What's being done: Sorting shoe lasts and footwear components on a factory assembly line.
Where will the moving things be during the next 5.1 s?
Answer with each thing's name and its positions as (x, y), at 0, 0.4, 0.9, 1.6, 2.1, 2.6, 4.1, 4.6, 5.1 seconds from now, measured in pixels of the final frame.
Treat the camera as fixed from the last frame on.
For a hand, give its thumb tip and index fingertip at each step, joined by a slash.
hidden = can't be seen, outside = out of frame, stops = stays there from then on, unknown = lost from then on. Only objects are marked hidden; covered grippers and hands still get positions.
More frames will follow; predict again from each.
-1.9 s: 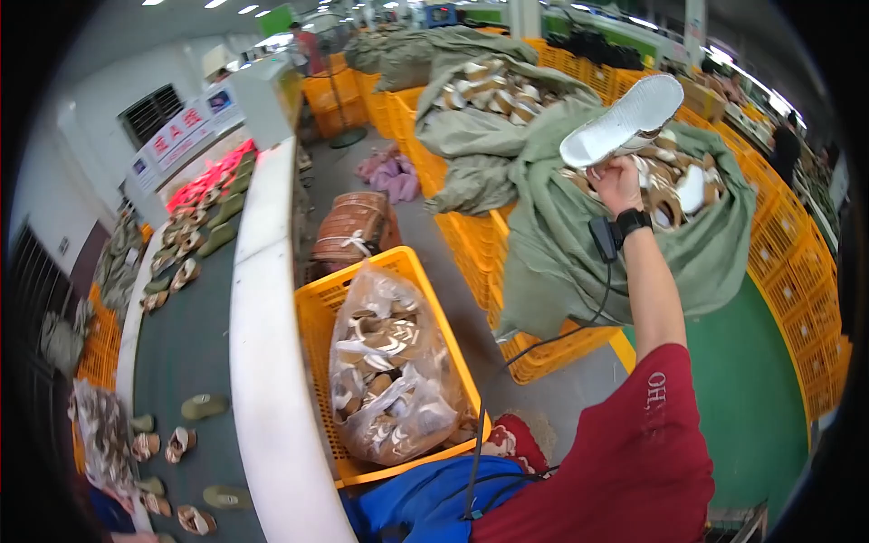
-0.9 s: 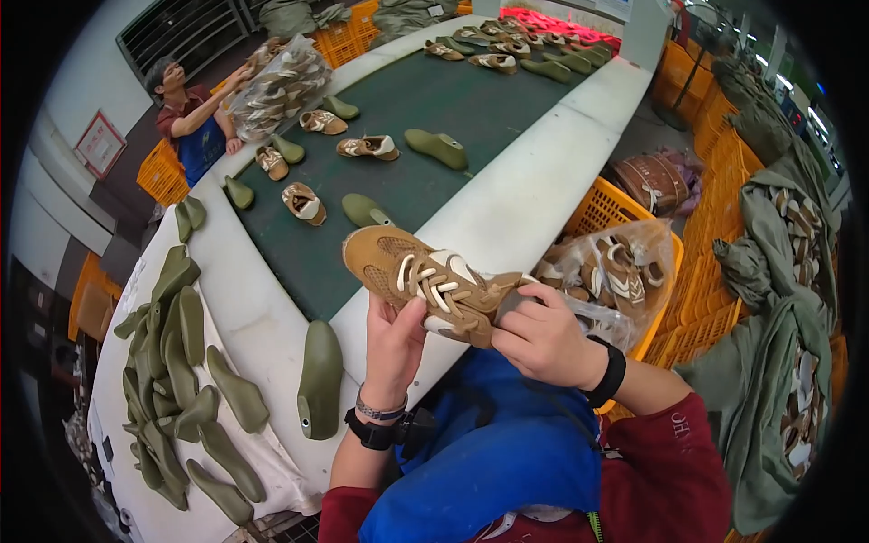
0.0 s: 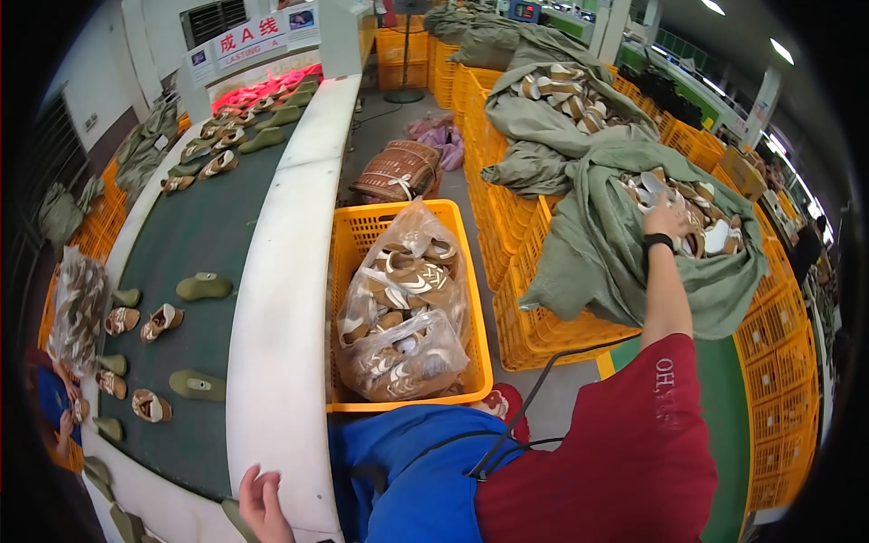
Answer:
green shoe last: (238, 519) (238, 519) (231, 523) (183, 451) stops
brown and white sneaker upper: hidden hidden hidden hidden (410, 278) (361, 278) (218, 472) (221, 479) (234, 487)
left hand: (271, 485)/(258, 467) outside (273, 524)/(269, 513) (311, 511)/(295, 500) (329, 473)/(317, 456) (316, 444)/(305, 426) (237, 501)/(225, 496) (245, 502)/(226, 488) (254, 504)/(236, 492)
right hand: (659, 208)/(666, 195) (306, 332)/(290, 330) (289, 517)/(254, 513) (210, 431)/(198, 424) (424, 297)/(420, 273) (384, 286)/(381, 283) (251, 478)/(231, 487) (246, 470)/(228, 477) (273, 489)/(252, 488)

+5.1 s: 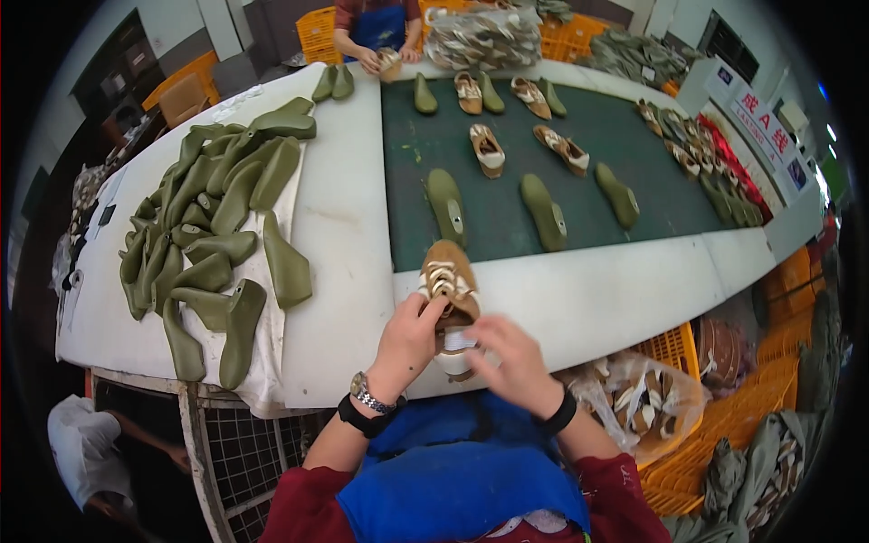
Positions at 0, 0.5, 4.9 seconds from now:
brown and white sneaker upper: (449, 299) (436, 243) (439, 151)
left hand: (434, 322)/(446, 302) (362, 363)/(354, 336) (153, 295)/(132, 234)
right hand: (471, 354)/(469, 332) (446, 292)/(445, 271) (768, 197)/(706, 99)

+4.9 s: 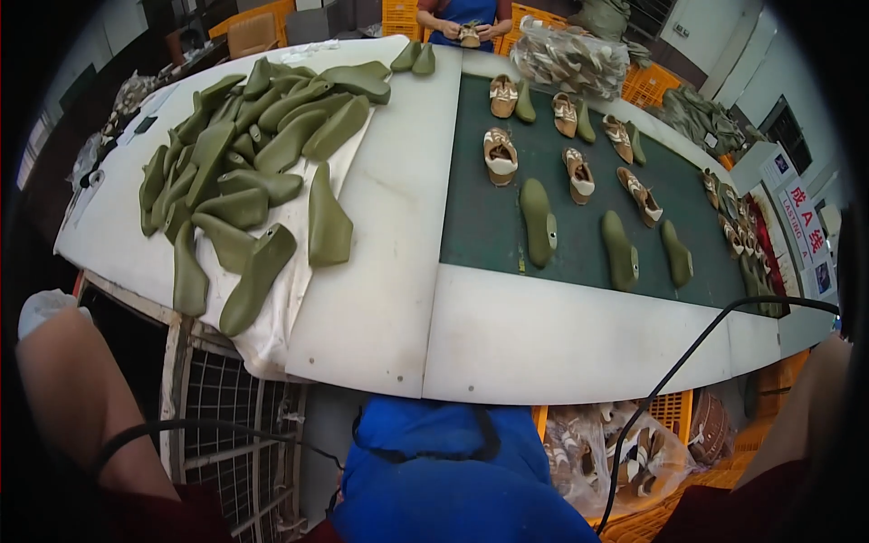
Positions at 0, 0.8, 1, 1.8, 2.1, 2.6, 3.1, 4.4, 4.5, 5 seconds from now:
green shoe last: (327, 217) (327, 217) (327, 217) (346, 200) (456, 201) (475, 204) (481, 205) (495, 208) stops
brown and white sneaker upper: hidden hidden hidden hidden hidden hidden hidden (662, 366) (625, 321) (548, 284)
left hand: (199, 166)/(202, 69) (304, 195)/(310, 140) (280, 161)/(288, 110) (357, 225)/(324, 186) (447, 186)/(438, 188) (468, 224)/(467, 196) (455, 235)/(464, 202) (545, 390)/(575, 351) (565, 369)/(592, 318) (504, 311)/(513, 283)

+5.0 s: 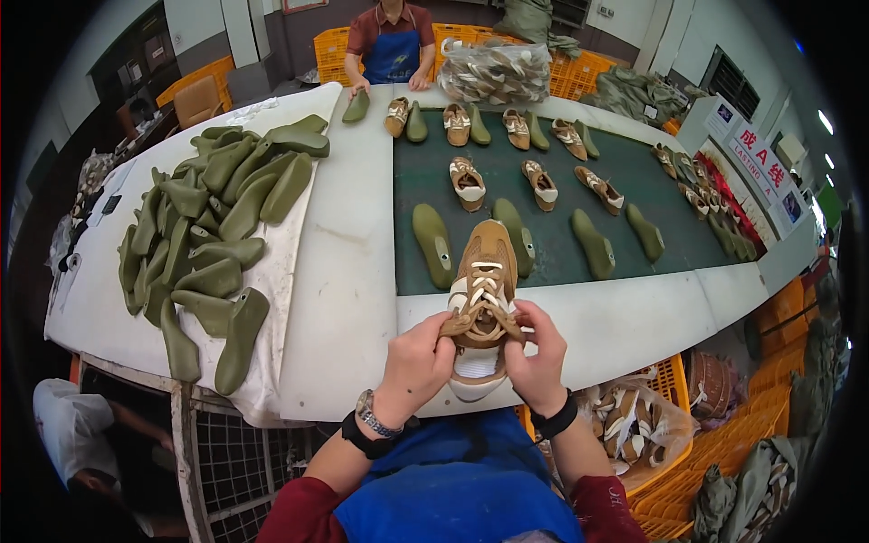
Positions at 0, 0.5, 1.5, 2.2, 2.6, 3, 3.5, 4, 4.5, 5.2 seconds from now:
brown and white sneaker upper: (482, 305) (458, 328) (487, 339) (475, 339) (473, 335) (475, 333) (476, 336) (504, 330) (438, 225) (453, 181)
green shoe last: (240, 339) (240, 339) (242, 337) (373, 345) (390, 324) (414, 337) (417, 338) (423, 323) stops
left hand: (449, 337)/(451, 312) (437, 339)/(442, 323) (274, 337)/(254, 315) (395, 364)/(387, 362) (411, 361)/(402, 363) (426, 368)/(420, 364) (434, 376)/(428, 368) (456, 385)/(451, 373) (469, 398)/(462, 385) (460, 391)/(457, 380)
right hand: (513, 336)/(518, 297) (476, 352)/(481, 321) (486, 401)/(498, 389) (462, 397)/(468, 385) (460, 397)/(466, 383) (459, 396)/(466, 382) (458, 398)/(465, 381) (504, 381)/(506, 358) (435, 236)/(436, 221) (520, 323)/(513, 311)

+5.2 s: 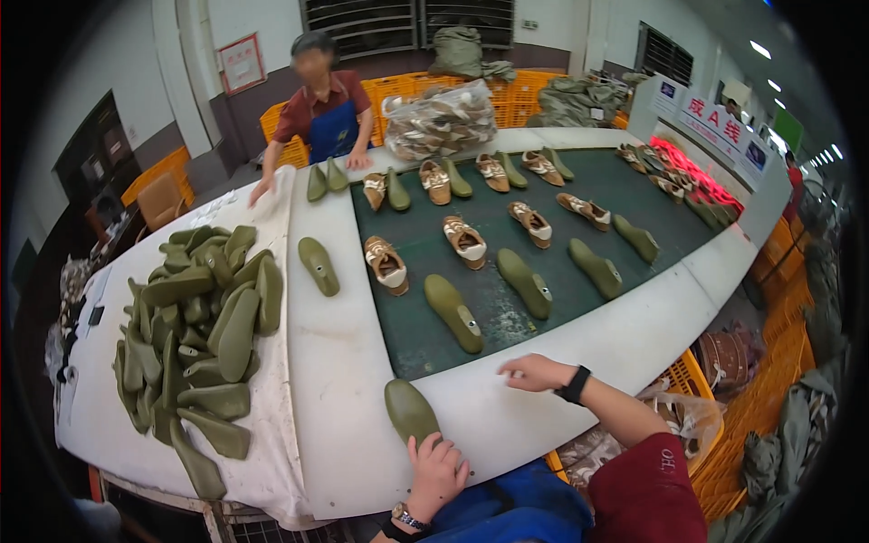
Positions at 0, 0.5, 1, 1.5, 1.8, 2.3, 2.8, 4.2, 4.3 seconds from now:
green shoe last: (413, 417) (416, 411) (463, 412) stops
green shoe last: (238, 333) (238, 333) (238, 333) (309, 368) (349, 385) (382, 447) (394, 408) (342, 404) (342, 404)
green shoe last: hidden hidden hidden hidden (345, 276) (345, 276) (345, 276) (341, 301) (355, 317)
green shoe last: hidden hidden hidden hidden hidden hidden hidden (307, 288) (318, 303)
left hand: (465, 465)/(459, 456) (469, 453)/(460, 445) (346, 367)/(327, 342) (282, 358)/(291, 363) (301, 410)/(300, 394) (375, 459)/(357, 431) (399, 449)/(378, 415) (334, 305)/(308, 310) (347, 322)/(322, 330)
right hand: (509, 384)/(500, 374) (571, 401)/(574, 383) (587, 395)/(591, 380) (593, 395)/(596, 381) (610, 386)/(612, 371) (608, 384)/(609, 369) (608, 386)/(609, 371) (601, 398)/(603, 382) (601, 395)/(603, 380)

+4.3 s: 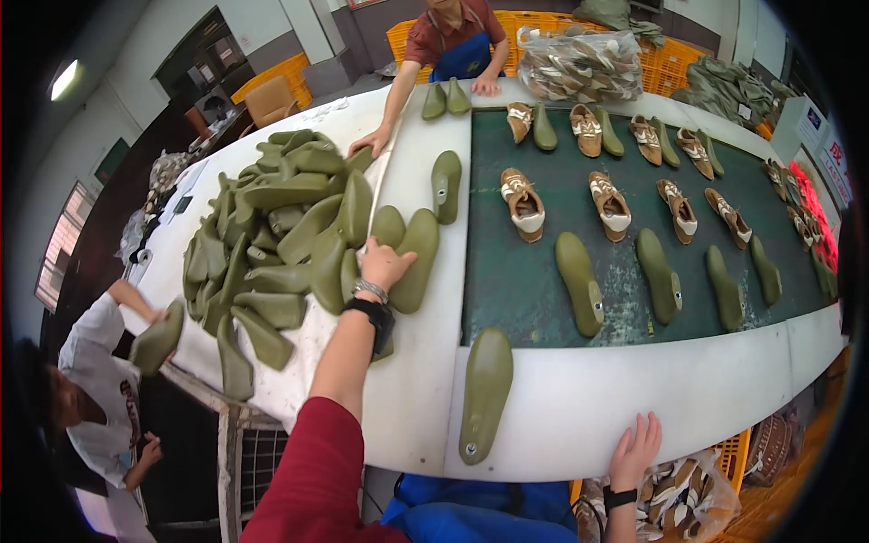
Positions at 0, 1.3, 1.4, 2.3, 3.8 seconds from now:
green shoe last: (414, 259) (452, 354) stops
green shoe last: (387, 232) (416, 343) stops
green shoe last: (327, 269) (326, 282) (332, 276) (343, 344) (343, 344)
green shoe last: hidden (287, 331) (287, 331) (287, 331) (314, 355)
left hand: (413, 258)/(387, 258) (354, 332)/(330, 304) (353, 307)/(324, 287) (320, 367)/(322, 350) (322, 406)/(299, 381)
right hand: (631, 434)/(642, 419) (625, 422)/(636, 408) (625, 422)/(636, 409) (622, 419)/(633, 405) (610, 420)/(621, 406)

